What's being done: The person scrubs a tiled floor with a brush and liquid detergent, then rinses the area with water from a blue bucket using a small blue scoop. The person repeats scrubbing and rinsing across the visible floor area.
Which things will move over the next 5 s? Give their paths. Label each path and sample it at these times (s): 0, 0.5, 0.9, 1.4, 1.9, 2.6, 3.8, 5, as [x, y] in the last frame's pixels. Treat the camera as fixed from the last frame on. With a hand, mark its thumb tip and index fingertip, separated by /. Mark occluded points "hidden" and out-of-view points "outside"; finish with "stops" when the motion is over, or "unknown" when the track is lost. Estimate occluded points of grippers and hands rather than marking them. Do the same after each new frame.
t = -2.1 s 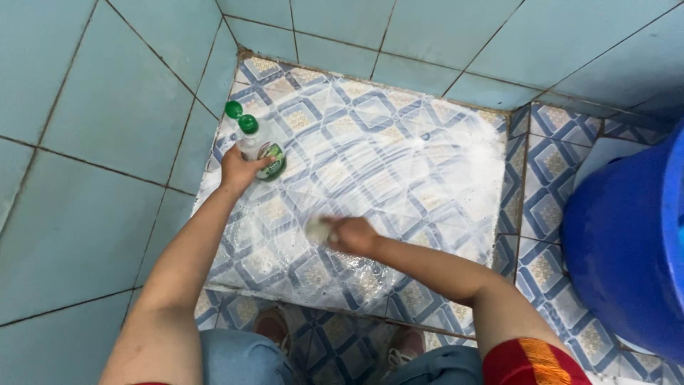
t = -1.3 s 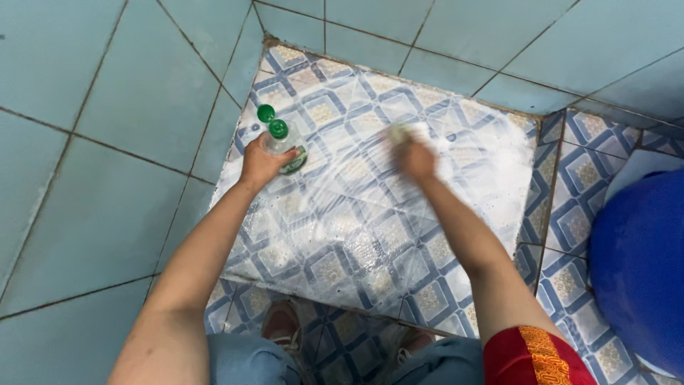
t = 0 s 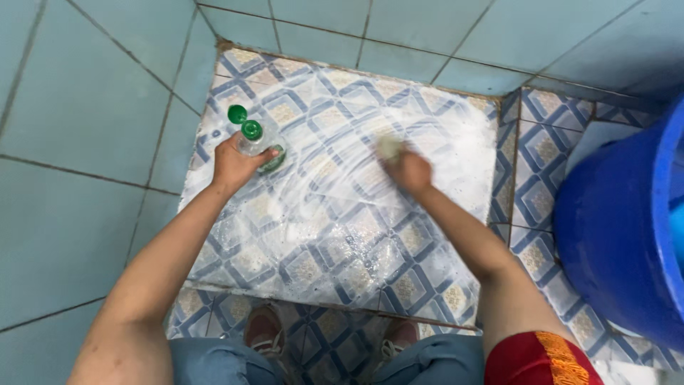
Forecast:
clear detergent bottle with green cap: [260, 149] [241, 149] [228, 146] [231, 146] [262, 143] [283, 147] [231, 115] [238, 116]
scrub brush with pink bristles: [389, 151] [318, 161] [280, 228] [300, 186] [386, 139] [329, 175] [298, 147] [428, 144]
left hand: [277, 153]/[259, 137] [261, 150]/[238, 134] [248, 148]/[222, 133] [250, 145]/[226, 133] [280, 149]/[259, 131] [299, 156]/[281, 134] [249, 113]/[222, 106] [256, 128]/[233, 121]
right hand: [381, 155]/[395, 149] [315, 176]/[314, 175] [289, 237]/[275, 214] [305, 195]/[305, 178] [388, 148]/[401, 139] [339, 186]/[342, 169] [307, 161]/[304, 145] [423, 153]/[437, 145]

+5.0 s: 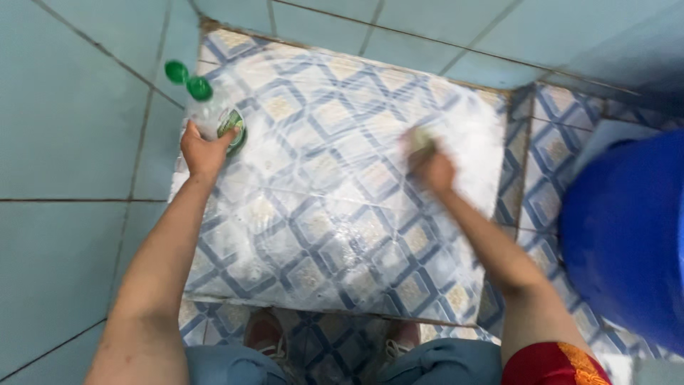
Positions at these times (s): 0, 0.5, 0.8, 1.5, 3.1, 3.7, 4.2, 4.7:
clear detergent bottle with green cap: [216, 117] [295, 134] [306, 147] [275, 147] [259, 161] [256, 161] [253, 158] [252, 154]
scrub brush with pink bristles: [419, 145] [461, 185] [361, 223] [386, 166] [375, 163] [426, 168] [385, 179] [316, 223]
left hand: [236, 131]/[211, 122] [309, 154]/[296, 132] [314, 168]/[302, 149] [285, 168]/[272, 147] [277, 182]/[261, 162] [273, 178]/[257, 165] [269, 171]/[252, 161] [266, 167]/[241, 164]
right hand: [414, 155]/[428, 147] [445, 188]/[463, 184] [368, 227]/[368, 214] [381, 181]/[389, 163] [380, 176]/[381, 166] [425, 181]/[422, 165] [395, 187]/[392, 183] [329, 228]/[318, 218]

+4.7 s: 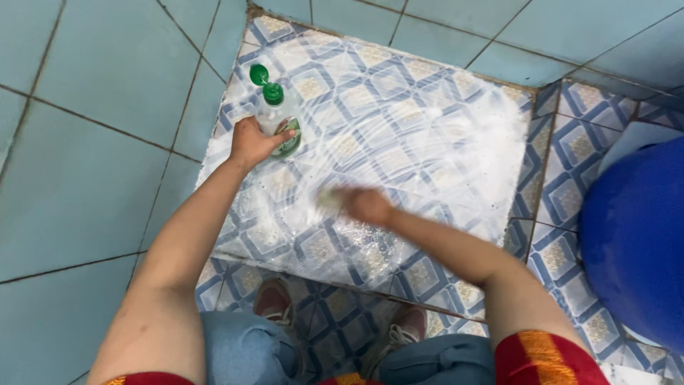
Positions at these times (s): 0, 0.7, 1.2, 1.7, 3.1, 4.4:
clear detergent bottle with green cap: [279, 123] [261, 109] [257, 105] [245, 101] [428, 109] [407, 107]
scrub brush with pink bristles: [332, 199] [348, 154] [292, 186] [262, 206] [505, 168] [482, 146]
left hand: [291, 136]/[268, 132] [282, 121]/[259, 117] [277, 119]/[254, 114] [263, 116]/[243, 107] [434, 123]/[421, 99] [420, 117]/[406, 102]
right hand: [344, 205]/[334, 194] [353, 168]/[355, 156] [306, 190]/[302, 186] [281, 206]/[273, 192] [488, 162]/[507, 164] [474, 153]/[480, 158]

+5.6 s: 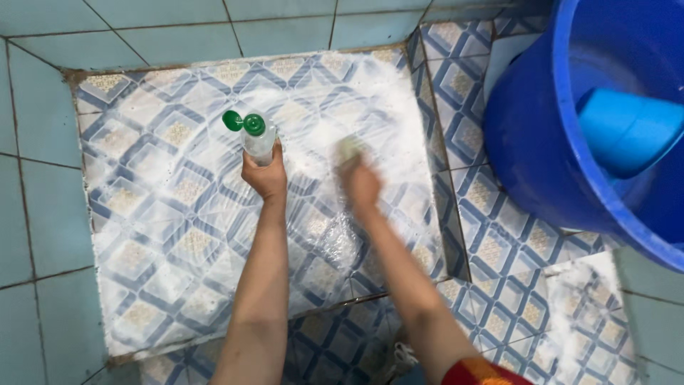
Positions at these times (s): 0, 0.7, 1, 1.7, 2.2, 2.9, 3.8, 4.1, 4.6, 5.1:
clear detergent bottle with green cap: [260, 143] [269, 151] [264, 154] [268, 163] [264, 161] [263, 159] [210, 161] [221, 161] [257, 144] [279, 154]
scrub brush with pink bristles: [347, 154] [317, 206] [359, 177] [303, 170] [300, 196] [389, 132] [259, 171] [386, 130] [392, 144] [388, 163]
left hand: [279, 139]/[259, 137] [287, 151]/[267, 145] [286, 155]/[265, 150] [286, 163]/[266, 157] [282, 163]/[263, 156] [281, 163]/[264, 157] [229, 161]/[208, 159] [242, 166]/[197, 158] [245, 161]/[248, 133] [265, 180]/[266, 147]
right hand: [346, 163]/[354, 159] [325, 212]/[328, 193] [352, 185]/[365, 182] [315, 177]/[324, 171] [316, 196]/[326, 189] [365, 139]/[385, 139] [275, 171]/[282, 152] [366, 136]/[387, 131] [375, 151]/[394, 144] [371, 166]/[393, 166]

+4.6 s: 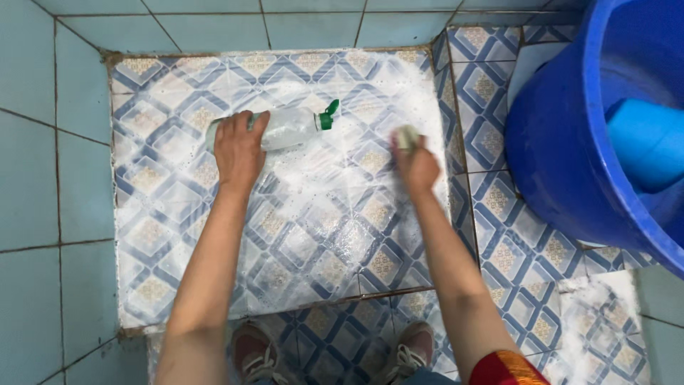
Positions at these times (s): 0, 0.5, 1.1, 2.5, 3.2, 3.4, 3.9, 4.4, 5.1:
clear detergent bottle with green cap: [273, 129] [293, 141] [249, 133] [418, 144] [424, 180] [435, 185] [436, 189] [455, 215] [454, 218]
scrub brush with pink bristles: [404, 141] [398, 160] [405, 127] [533, 255] [531, 235] [512, 210] [504, 201] [473, 226] [539, 263]
left hand: [259, 146]/[266, 117] [277, 165]/[281, 133] [259, 137]/[243, 120] [429, 157]/[409, 130] [434, 195]/[413, 167] [444, 199]/[422, 169] [448, 206]/[426, 176] [459, 230]/[442, 198] [459, 235]/[444, 200]
right hand: [386, 147]/[405, 142] [381, 161]/[403, 164] [387, 119]/[399, 128] [519, 247]/[547, 235] [521, 246]/[534, 229] [507, 218]/[503, 200] [494, 209]/[510, 196] [475, 240]/[489, 218] [511, 270]/[533, 259]

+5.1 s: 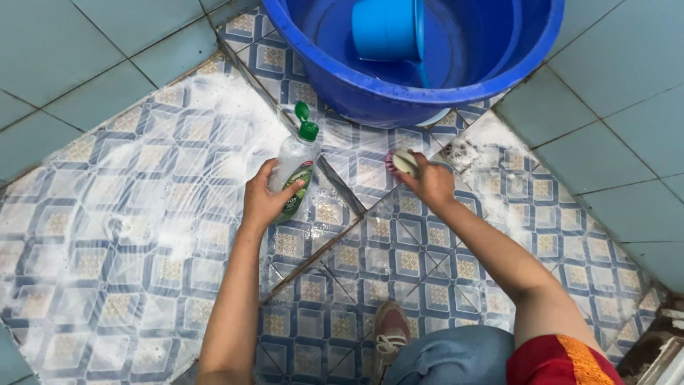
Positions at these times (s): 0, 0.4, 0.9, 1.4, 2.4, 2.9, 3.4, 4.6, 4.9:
clear detergent bottle with green cap: [294, 173] [291, 174] [288, 169] [285, 163] [255, 168] [236, 179] [234, 181] [382, 183] [339, 226]
scrub brush with pink bristles: [403, 164] [394, 176] [364, 186] [360, 168] [343, 170] [337, 128] [329, 176] [385, 220] [419, 220]
left hand: [303, 185]/[280, 163] [300, 183]/[277, 161] [300, 178]/[276, 158] [295, 171]/[270, 153] [268, 170]/[242, 156] [248, 180]/[223, 166] [246, 182]/[212, 169] [392, 196]/[370, 162] [351, 239]/[325, 209]
right hand: [384, 184]/[399, 163] [386, 195]/[387, 172] [372, 200]/[378, 178] [361, 179]/[369, 158] [345, 174]/[356, 150] [326, 146]/[340, 134] [330, 181]/[340, 157] [385, 232]/[392, 207] [409, 237]/[419, 227]

